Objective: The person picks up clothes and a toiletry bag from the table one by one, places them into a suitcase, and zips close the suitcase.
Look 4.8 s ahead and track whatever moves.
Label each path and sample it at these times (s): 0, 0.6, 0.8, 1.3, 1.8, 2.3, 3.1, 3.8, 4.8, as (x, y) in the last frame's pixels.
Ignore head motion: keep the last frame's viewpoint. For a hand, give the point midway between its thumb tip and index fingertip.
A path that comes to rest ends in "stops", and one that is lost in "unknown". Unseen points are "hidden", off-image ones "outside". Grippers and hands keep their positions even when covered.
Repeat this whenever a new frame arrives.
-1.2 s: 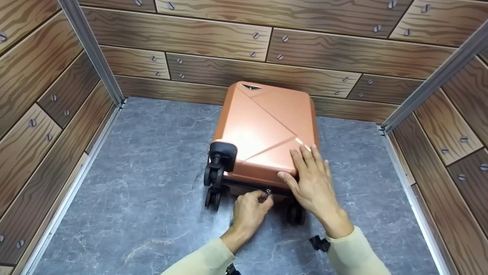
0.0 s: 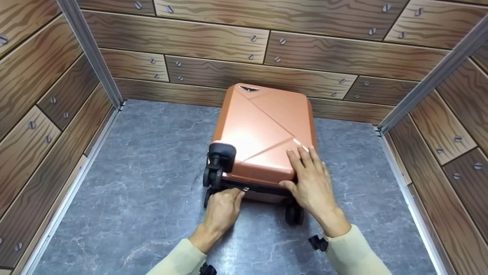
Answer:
silver suitcase zipper pull: (245, 189) (226, 186) (226, 186) (226, 187) hidden hidden hidden hidden (205, 172)
left hand: (249, 198) (231, 194) (231, 193) (231, 195) (227, 191) (227, 183) (225, 184) (229, 186) (211, 177)

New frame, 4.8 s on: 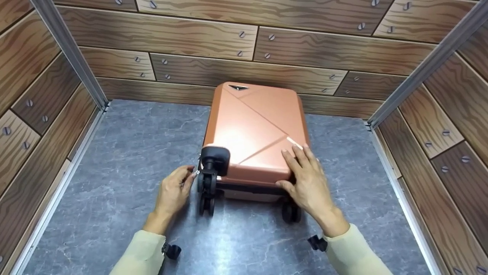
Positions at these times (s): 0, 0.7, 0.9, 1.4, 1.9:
silver suitcase zipper pull: (196, 173) (196, 160) (197, 160) (197, 159) hidden
left hand: (202, 179) (203, 165) stops

